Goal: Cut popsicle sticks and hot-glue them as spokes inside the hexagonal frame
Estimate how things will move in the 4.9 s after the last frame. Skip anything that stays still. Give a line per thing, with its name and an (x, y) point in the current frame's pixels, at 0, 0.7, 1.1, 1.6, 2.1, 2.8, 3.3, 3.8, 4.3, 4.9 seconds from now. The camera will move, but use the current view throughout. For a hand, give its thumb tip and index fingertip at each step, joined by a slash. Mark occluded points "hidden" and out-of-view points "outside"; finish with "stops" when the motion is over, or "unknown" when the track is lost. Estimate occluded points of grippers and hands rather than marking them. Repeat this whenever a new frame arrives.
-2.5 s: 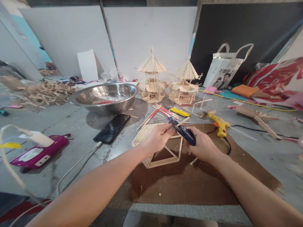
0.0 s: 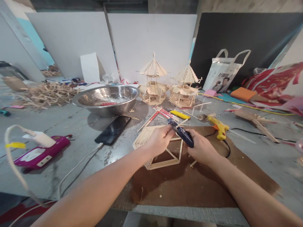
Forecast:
blue-handled cutting pliers: (182, 132) (189, 129) (192, 130) stops
short wooden stick: (179, 124) (167, 116) (169, 125) (177, 135) (178, 138) (176, 136) (177, 139) (172, 153) (168, 159) (167, 160)
left hand: (176, 131)/(176, 136) (168, 121)/(166, 129) (170, 127)/(170, 133) (175, 137)/(173, 141) (176, 142)/(171, 144) (176, 136)/(177, 141) (180, 142)/(177, 146) (171, 158)/(171, 156) (171, 159)/(168, 161) (170, 160)/(169, 161)
right hand: (189, 146)/(183, 135) (187, 136)/(193, 125) (189, 135)/(199, 128) (184, 137)/(180, 131) (182, 141)/(179, 141) (191, 133)/(189, 133) (182, 140)/(179, 140) (181, 150)/(178, 150) stops

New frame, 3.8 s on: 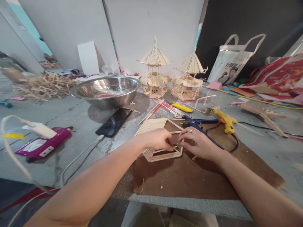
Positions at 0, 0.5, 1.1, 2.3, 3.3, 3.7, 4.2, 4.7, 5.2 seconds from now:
short wooden stick: (173, 146) (168, 151) (168, 152) (170, 152) (169, 152) (169, 153) (168, 152) (169, 140) (170, 130)
left hand: (172, 151)/(172, 149) (172, 152)/(169, 153) (171, 153)/(169, 154) (170, 154)/(169, 156) (169, 154)/(169, 156) (170, 154)/(169, 156) (170, 154)/(169, 156) (176, 136)/(172, 139) (175, 130)/(171, 129)
right hand: (182, 143)/(179, 143) (183, 144)/(179, 143) (182, 145)/(179, 144) (185, 154)/(175, 155) (183, 157)/(182, 159) (182, 158)/(182, 159) (184, 155)/(177, 157) (219, 118)/(221, 114) (227, 121)/(229, 123)

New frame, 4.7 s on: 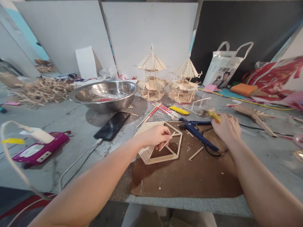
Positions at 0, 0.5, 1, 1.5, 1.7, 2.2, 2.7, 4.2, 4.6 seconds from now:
short wooden stick: (167, 142) (168, 132) (166, 125) (164, 124) (162, 121) (159, 117) (159, 117) (160, 118) (165, 125)
yellow hot glue gun: (217, 118) (221, 118) (221, 102) (205, 116) (198, 121) (193, 127) (192, 127) (193, 127) (199, 121)
left hand: (173, 138)/(169, 141) (172, 133)/(168, 131) (170, 124)/(167, 126) (166, 119)/(162, 121) (164, 118)/(161, 120) (162, 116)/(159, 119) (162, 116)/(160, 119) (162, 116)/(160, 119) (169, 122)/(168, 124)
right hand: (214, 120)/(216, 116) (222, 123)/(224, 124) (223, 110)/(222, 108) (200, 124)/(201, 119) (193, 130)/(193, 125) (189, 136)/(187, 129) (188, 136)/(186, 129) (189, 137)/(186, 131) (194, 129)/(192, 126)

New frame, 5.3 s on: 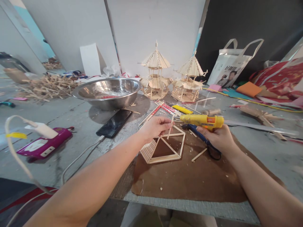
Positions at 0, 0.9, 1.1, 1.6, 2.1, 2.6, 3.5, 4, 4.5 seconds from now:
short wooden stick: (170, 127) (171, 127) (171, 127) (171, 127) (168, 138) (167, 147) (164, 142) stops
yellow hot glue gun: (205, 120) (205, 120) (205, 120) (207, 119) (208, 117) (204, 122) (185, 141) stops
left hand: (175, 125)/(174, 126) (175, 126)/(175, 127) (176, 126)/(174, 128) (176, 127)/(175, 128) (171, 140)/(171, 141) (166, 148)/(168, 150) (166, 144)/(165, 145) stops
right hand: (197, 129)/(196, 125) (198, 128)/(195, 124) (198, 128)/(196, 124) (199, 126)/(198, 125) (201, 123)/(202, 127) (198, 128)/(201, 132) (184, 146)/(183, 146) stops

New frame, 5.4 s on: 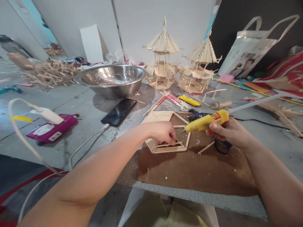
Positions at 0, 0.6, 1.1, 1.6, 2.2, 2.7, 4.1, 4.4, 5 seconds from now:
yellow hot glue gun: (209, 121) (209, 122) (209, 121) (209, 121) (209, 121) (209, 121) (209, 121) (212, 117) (235, 110)
left hand: (174, 145)/(173, 146) (173, 147)/(173, 146) (174, 147)/(171, 147) (173, 146)/(171, 147) (173, 147)/(171, 147) (164, 144)/(168, 147) (162, 147)/(167, 150) (164, 142)/(169, 145) (169, 120)/(169, 121)
right hand: (208, 126)/(210, 133) (207, 126)/(208, 134) (208, 126)/(209, 134) (207, 126)/(208, 133) (208, 126)/(208, 133) (208, 126)/(208, 134) (208, 126)/(209, 134) (209, 121)/(209, 128) (227, 115)/(231, 113)

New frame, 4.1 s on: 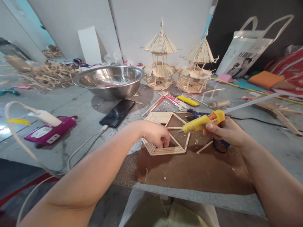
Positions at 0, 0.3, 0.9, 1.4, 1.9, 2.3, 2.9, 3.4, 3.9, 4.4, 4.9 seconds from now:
yellow hot glue gun: (206, 121) (209, 117) (232, 109) (232, 110) (229, 112) (230, 111) (257, 98) (254, 101) (237, 107) (235, 107) (235, 107)
spool of twine: (216, 105) (216, 105) (216, 105) (216, 105) (216, 105) (216, 105) (221, 100) (212, 97) stops
left hand: (160, 148)/(166, 151) (162, 143)/(167, 146) (168, 120)/(167, 121) (168, 121)/(167, 123) (167, 121)/(167, 123) (168, 116)/(169, 118) (217, 105)/(213, 99) (207, 100)/(204, 101) (208, 104)/(204, 105) stops
right hand: (205, 126)/(206, 134) (207, 120)/(207, 128) (224, 114)/(229, 113) (227, 111)/(232, 118) (227, 113)/(233, 114) (224, 117)/(234, 118) (250, 105)/(248, 110) (241, 107)/(242, 107) (231, 109)/(231, 112) (229, 109)/(232, 113) (228, 109)/(230, 113)

